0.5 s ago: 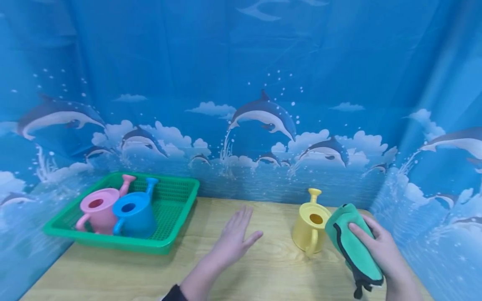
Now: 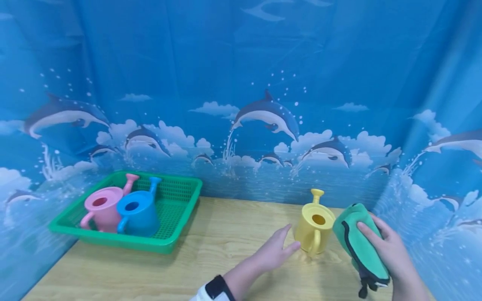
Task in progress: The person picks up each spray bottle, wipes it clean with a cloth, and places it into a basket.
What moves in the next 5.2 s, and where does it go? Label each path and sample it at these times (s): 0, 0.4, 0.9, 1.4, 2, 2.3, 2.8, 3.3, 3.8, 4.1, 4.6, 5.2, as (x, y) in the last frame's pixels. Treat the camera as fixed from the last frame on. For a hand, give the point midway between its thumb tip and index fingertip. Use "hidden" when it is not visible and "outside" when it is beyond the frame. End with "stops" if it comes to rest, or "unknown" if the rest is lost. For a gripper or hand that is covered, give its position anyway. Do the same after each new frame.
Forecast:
yellow plastic watering can: (314, 227) (314, 227) (315, 226) (315, 228) (313, 228) (309, 230) (290, 230) (273, 229) (268, 231) (268, 233) (271, 236) (272, 240)
green cloth with black trim: (361, 244) (363, 243) (360, 243) (359, 243) (359, 244) (356, 243) (350, 244) (341, 243) (337, 244) (335, 244) (333, 245) (302, 252)
left hand: (294, 233) (310, 239) (321, 248) (316, 243) (307, 224) (300, 222) (279, 217) (255, 215) (248, 216) (248, 218) (250, 221) (259, 226)
right hand: (361, 217) (363, 216) (361, 217) (360, 216) (358, 216) (355, 215) (348, 216) (341, 216) (335, 216) (334, 217) (332, 216) (303, 226)

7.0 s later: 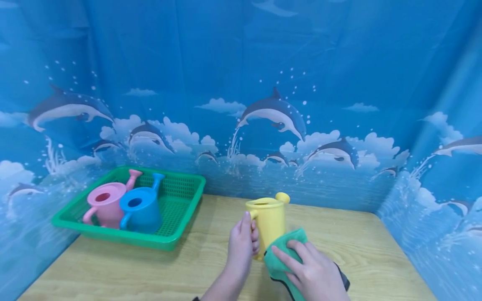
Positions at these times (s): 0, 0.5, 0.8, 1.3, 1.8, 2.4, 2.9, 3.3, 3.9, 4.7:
yellow plastic watering can: (269, 226) (270, 228) (278, 233) (283, 238) (280, 235) (269, 226) (269, 228) (276, 234) (286, 243) (267, 228)
green cloth with black trim: (285, 260) (291, 258) (300, 257) (306, 255) (301, 257) (290, 262) (296, 267) (304, 263) (314, 257) (297, 264)
left hand: (251, 220) (258, 225) (271, 235) (277, 241) (271, 236) (250, 223) (249, 223) (259, 230) (271, 239) (245, 223)
right hand: (274, 262) (282, 247) (297, 236) (307, 231) (299, 234) (284, 250) (287, 262) (297, 247) (311, 229) (290, 252)

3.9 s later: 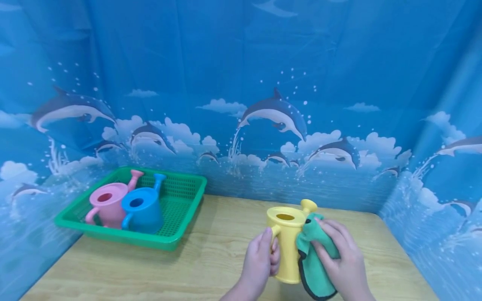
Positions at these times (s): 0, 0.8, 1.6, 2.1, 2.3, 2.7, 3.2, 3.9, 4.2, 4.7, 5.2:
yellow plastic watering can: (287, 242) (268, 228) (284, 238) (292, 245) (291, 244) (278, 232) (277, 230) (289, 238) (293, 243) (296, 245) (283, 231)
green cloth with black trim: (315, 257) (298, 264) (316, 259) (325, 255) (323, 256) (312, 264) (324, 276) (330, 267) (332, 261) (333, 255) (323, 267)
left hand: (271, 239) (246, 222) (261, 231) (269, 237) (268, 236) (252, 226) (249, 224) (260, 231) (268, 236) (271, 241) (251, 230)
right hand: (312, 229) (290, 252) (309, 234) (325, 229) (323, 231) (304, 239) (306, 256) (316, 239) (323, 229) (329, 224) (310, 236)

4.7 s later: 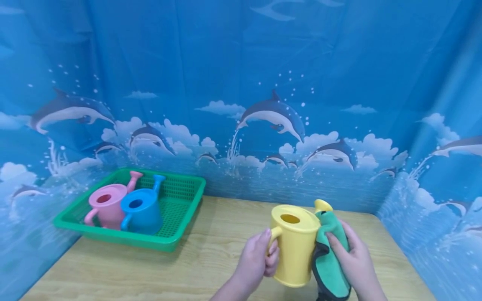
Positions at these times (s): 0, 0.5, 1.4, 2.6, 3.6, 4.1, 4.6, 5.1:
yellow plastic watering can: (294, 245) (281, 231) (295, 243) (269, 222) (291, 242) (285, 235) (281, 233) (269, 222)
green cloth with black trim: (331, 255) (321, 266) (334, 256) (315, 268) (336, 254) stops
left hand: (270, 241) (250, 230) (262, 239) (232, 223) (249, 241) (251, 239) (258, 242) (260, 246)
right hand: (326, 224) (308, 236) (328, 230) (303, 238) (337, 227) (340, 226) stops

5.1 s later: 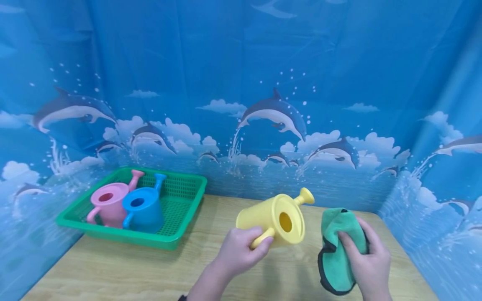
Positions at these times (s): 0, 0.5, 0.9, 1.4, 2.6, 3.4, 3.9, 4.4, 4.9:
yellow plastic watering can: (271, 221) (265, 222) (263, 221) (264, 228) (269, 236) (257, 234) (298, 284) (259, 235) (271, 244)
green cloth with black trim: (340, 251) (338, 252) (338, 252) (330, 256) (300, 258) (298, 264) (284, 252) (301, 258) (320, 269)
left hand: (262, 245) (262, 249) (262, 249) (266, 256) (281, 271) (286, 276) (286, 282) (279, 274) (279, 274)
right hand: (344, 224) (342, 225) (341, 225) (325, 226) (287, 252) (268, 240) (255, 233) (273, 241) (287, 250)

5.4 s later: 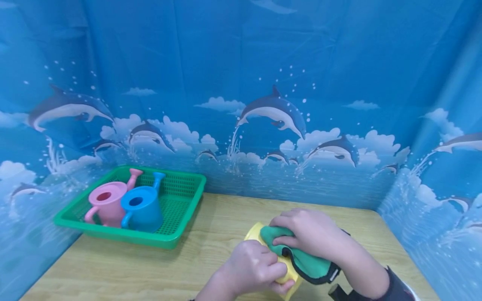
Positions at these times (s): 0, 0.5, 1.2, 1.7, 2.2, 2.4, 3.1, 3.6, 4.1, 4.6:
yellow plastic watering can: (280, 260) (291, 270) (276, 252) (275, 251) (282, 259) (284, 263) (277, 256) (272, 253) (278, 259) (281, 262)
green cloth with black trim: (303, 258) (286, 242) (314, 251) (322, 251) (299, 242) (288, 237) (298, 242) (318, 253) (304, 247) (287, 238)
left hand: (282, 278) (282, 282) (272, 272) (273, 275) (278, 282) (279, 284) (267, 275) (262, 271) (271, 281) (268, 280)
right hand: (270, 238) (255, 228) (278, 238) (287, 238) (266, 227) (258, 223) (267, 229) (286, 237) (271, 231) (259, 225)

